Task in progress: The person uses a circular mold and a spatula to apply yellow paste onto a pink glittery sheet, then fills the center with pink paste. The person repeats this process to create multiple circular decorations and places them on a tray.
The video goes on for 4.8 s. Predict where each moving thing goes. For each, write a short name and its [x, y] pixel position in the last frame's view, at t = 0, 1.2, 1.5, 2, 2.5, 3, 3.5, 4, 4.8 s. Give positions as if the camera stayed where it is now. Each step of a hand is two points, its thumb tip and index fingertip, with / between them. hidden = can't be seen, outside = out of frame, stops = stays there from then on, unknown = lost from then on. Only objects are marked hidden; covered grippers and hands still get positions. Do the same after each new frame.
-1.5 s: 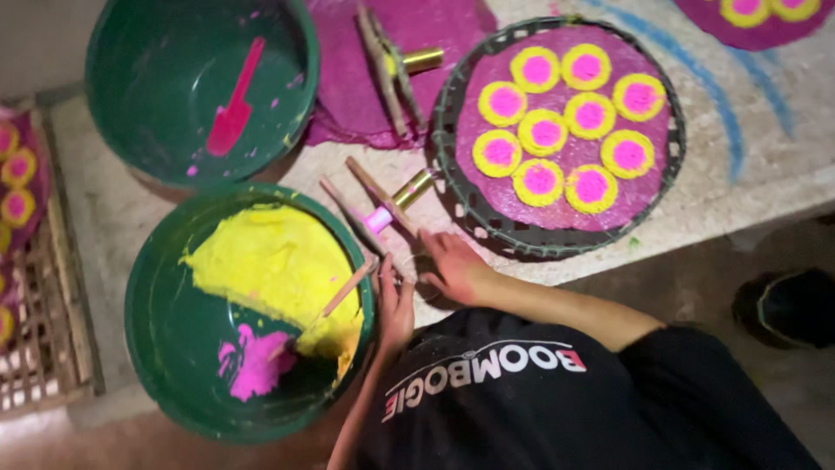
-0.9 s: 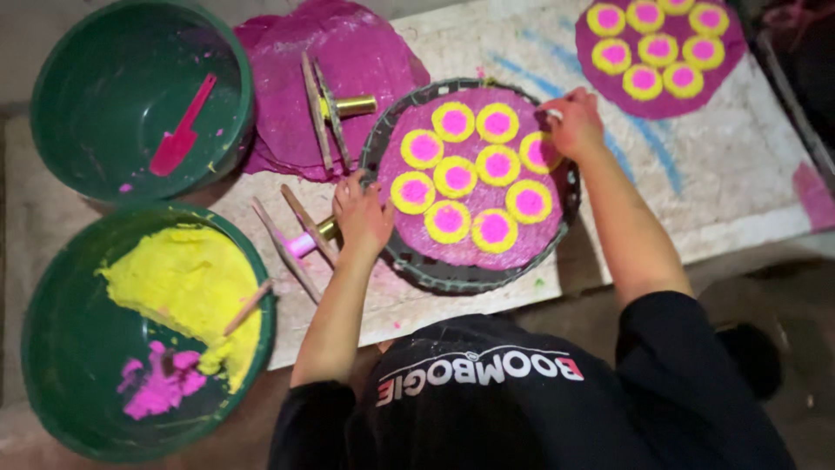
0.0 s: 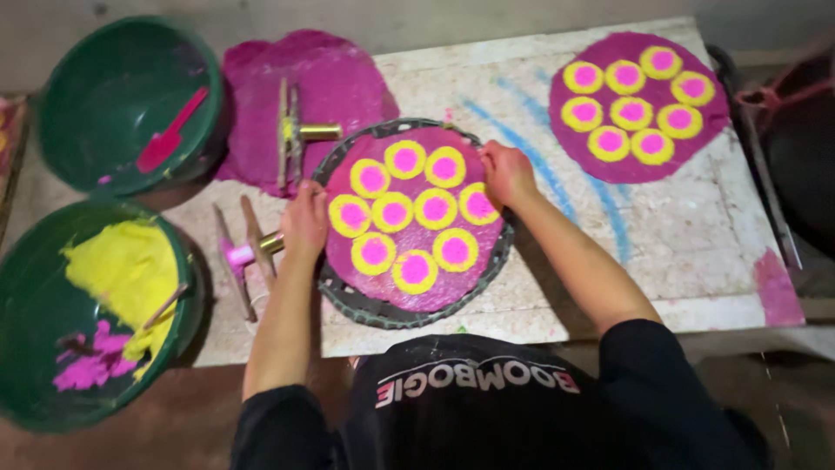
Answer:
pink sheet with ten yellow-and-pink rounds: [412, 215] [668, 174] [643, 164] [418, 171] stops
glittery pink round sheet: [307, 111] [307, 111] [307, 111] [307, 111] [307, 111] [307, 111] [307, 111] [296, 134] [314, 100]
wooden-handled brass press barrel for yellow paste: [296, 132] [296, 132] [296, 132] [296, 132] [290, 129] [275, 250] [300, 325] [305, 326] [308, 337]
wooden press plunger coated in yellow paste: [283, 132] [283, 132] [283, 132] [283, 132] [279, 125] [278, 229] [299, 315] [305, 321] [307, 328]
round black woven tray: [407, 225] [407, 225] [394, 206] [313, 213] stops
left hand: [322, 193]/[319, 190] [607, 105]/[607, 74] [427, 114]/[421, 89] [232, 268]/[217, 254] [255, 288]/[250, 274] [267, 265]/[235, 239] [304, 319]/[295, 303] [306, 314]/[302, 299] [318, 335]/[316, 320]
right hand: [481, 159]/[482, 154] [757, 209]/[790, 181] [635, 250]/[651, 237] [403, 183]/[407, 182] [276, 173]/[287, 120] [315, 244]/[295, 223] [349, 131]/[349, 119] [333, 118]/[363, 100] [325, 68]/[326, 46]

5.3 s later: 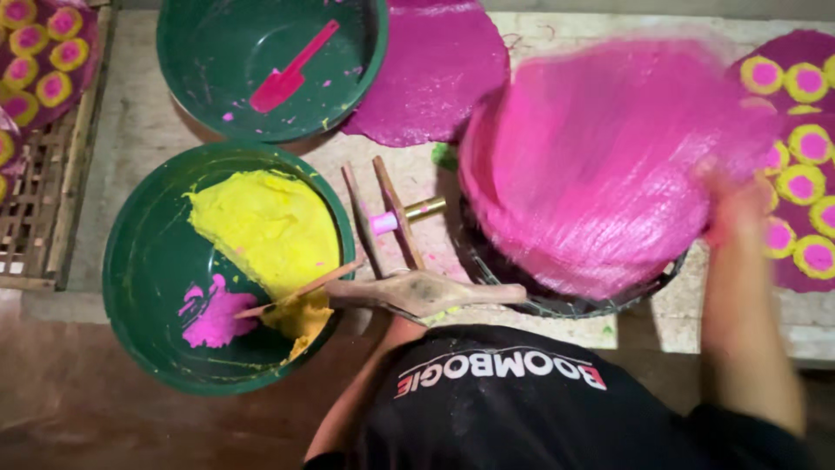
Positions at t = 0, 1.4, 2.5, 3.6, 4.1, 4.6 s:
glittery pink round sheet: [607, 163] [583, 205] [551, 199] [570, 152] stops
wooden-handled brass press barrel for yellow paste: [424, 300] [487, 227] [579, 233] [248, 423] [209, 418] [205, 395]
wooden press plunger coated in yellow paste: [424, 291] [527, 232] [617, 217] [293, 264] [142, 374] [133, 346]
wooden spatula stick for yellow paste: [320, 281] [320, 281] [320, 281] [320, 281] [320, 281] [330, 229]
wooden spatula stick for pink paste: hidden hidden [213, 349] [213, 349] [245, 298] [122, 296]
left hand: [444, 297]/[436, 274] [480, 267]/[480, 228] [493, 279]/[491, 228] [266, 459]/[309, 370] [236, 390]/[230, 378] [231, 357]/[222, 352]
right hand: [696, 170]/[719, 150] [550, 307]/[535, 274] [599, 298]/[594, 291] [355, 197]/[307, 203] [264, 287]/[248, 286] [288, 238]/[300, 222]

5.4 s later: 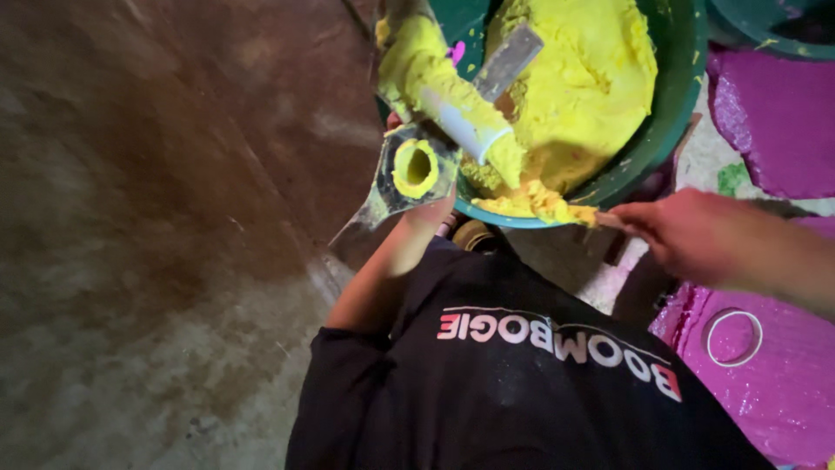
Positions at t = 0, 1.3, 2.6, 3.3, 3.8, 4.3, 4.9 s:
wooden-handled brass press barrel for yellow paste: [416, 167] [530, 185] [522, 130] [512, 64] [633, 206] [691, 363] [791, 391]
wooden press plunger coated in yellow paste: [431, 85] [606, 132] [609, 33] outside outside outside outside
wooden spatula stick for yellow paste: [581, 215] [609, 225] [630, 101] [583, 194] [608, 178] [633, 162] [633, 162]
left hand: [458, 138]/[422, 108] [534, 203]/[547, 160] [540, 114]/[529, 48] [528, 75]/outside [614, 243]/[636, 200] [693, 411]/[734, 386] [829, 400]/outside
right hand: [643, 236]/[615, 224] [676, 264]/[640, 219] [669, 209]/[658, 138] [583, 216]/[581, 176] outside outside outside/[716, 436]

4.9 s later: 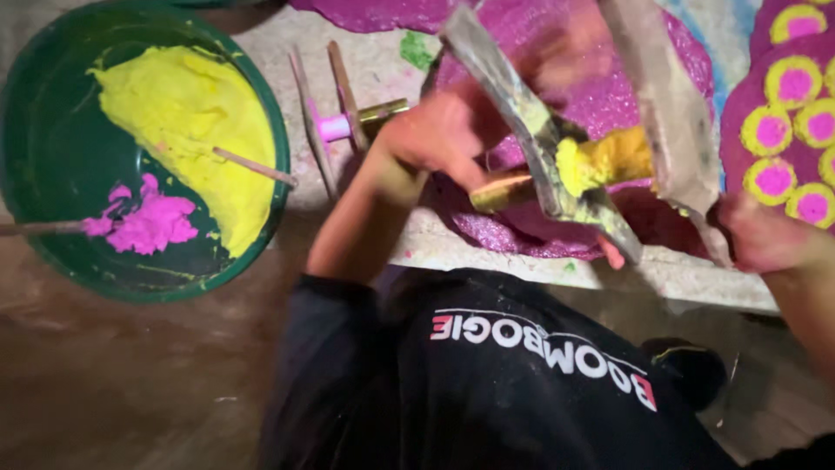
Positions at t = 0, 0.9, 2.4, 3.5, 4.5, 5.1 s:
wooden-handled brass press barrel for yellow paste: [555, 172] [516, 147] [728, 174] [652, 156] [535, 116] [525, 123]
wooden press plunger coated in yellow paste: [665, 144] [566, 129] [796, 215] [720, 163] [566, 97] [569, 111]
thin white ring mold: [544, 184] [544, 184] [533, 149] [513, 130] [514, 138] [514, 138]
left hand: [502, 217]/[593, 43] [425, 46]/[450, 40] [522, 195]/[527, 97] [513, 165]/[507, 107] [454, 25]/[468, 33] [456, 35]/[469, 42]
right hand: [651, 230]/[602, 216] [601, 159]/[601, 215] [823, 260]/[690, 243] [758, 217]/[660, 209] [598, 120]/[610, 150] [611, 129]/[621, 169]

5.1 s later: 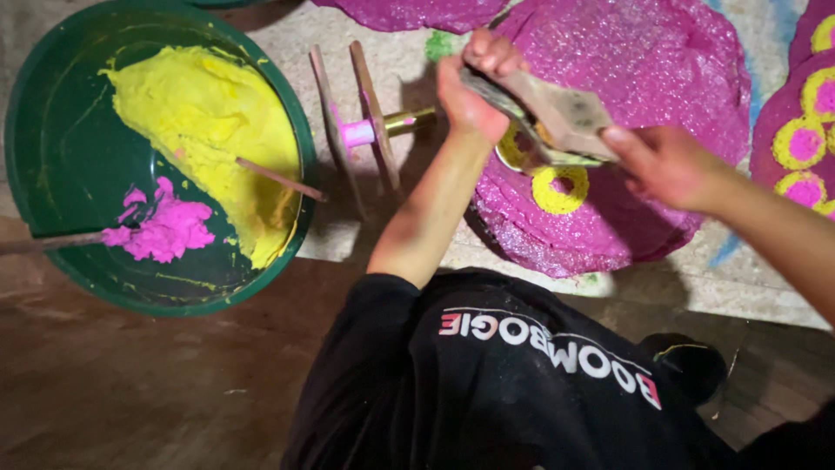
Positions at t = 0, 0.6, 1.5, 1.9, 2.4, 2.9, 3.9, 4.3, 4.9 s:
wooden-handled brass press barrel for yellow paste: [528, 131] [710, 180] [480, 386] [384, 458] [211, 363] [158, 334] [256, 256] [231, 249] [172, 250]
wooden press plunger coated in yellow paste: [571, 117] [769, 180] [537, 410] outside [156, 256] [84, 268] [236, 150] [212, 163] [123, 168]
wooden spatula stick for yellow paste: [279, 179] [279, 179] [279, 179] [279, 179] [279, 179] [256, 183] [281, 209] [265, 248] [188, 234]
thin white ring mold: [522, 146] [513, 137] [513, 116] stops
left hand: [457, 46]/[470, 53] [515, 171]/[512, 80] [487, 428]/[507, 388] [378, 430]/[380, 395] [222, 376]/[241, 322] [166, 295]/[122, 302] [269, 252]/[212, 222] [262, 247]/[233, 219] [215, 222]/[151, 199]
right hand: [615, 134]/[626, 172] [779, 257]/[687, 226] [591, 405]/[571, 314] outside/[496, 425] [186, 192]/[103, 165] [314, 172]/[278, 173] [328, 196]/[300, 181] [348, 235]/[318, 210] [291, 236]/[237, 218]

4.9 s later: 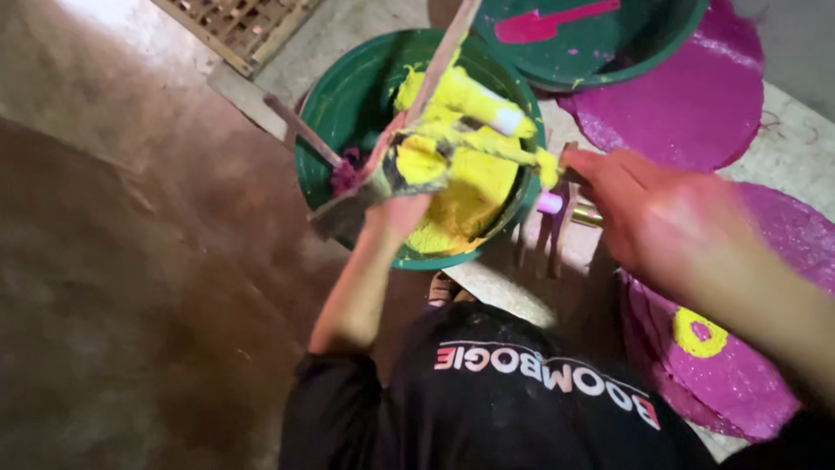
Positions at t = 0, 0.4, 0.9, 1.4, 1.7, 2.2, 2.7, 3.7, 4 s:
glittery pink round sheet: [744, 313] [744, 313] [744, 313] [744, 313] [744, 313] [744, 313] [695, 296] [762, 297] [762, 297]
wooden-handled brass press barrel for yellow paste: [417, 159] [426, 146] [357, 98] [546, 235] [602, 314] [697, 289] outside [671, 304] [701, 297]
wooden press plunger coated in yellow paste: [450, 89] [445, 52] [395, 15] [770, 235] [702, 384] [758, 343] outside [734, 325] [773, 312]
wooden spatula stick for yellow paste: [502, 150] [504, 173] [477, 201] [510, 159] stops
round black woven tray: hidden hidden hidden hidden hidden hidden [692, 297] [753, 295] [753, 295]
left hand: [458, 163]/[444, 119] [447, 149]/[434, 112] [398, 114]/[388, 88] [564, 271]/[594, 231] [601, 342]/[624, 299] [684, 309]/[710, 296] [611, 234]/[610, 206] [691, 206]/[732, 217] [735, 183]/[761, 185]
right hand: [588, 196]/[566, 161] [530, 207]/[515, 176] [516, 225]/[498, 187] [817, 244]/outside [696, 415]/[708, 404] [726, 419]/[692, 352] [782, 461]/[801, 400] [725, 382]/[657, 356] [767, 360]/[702, 372]

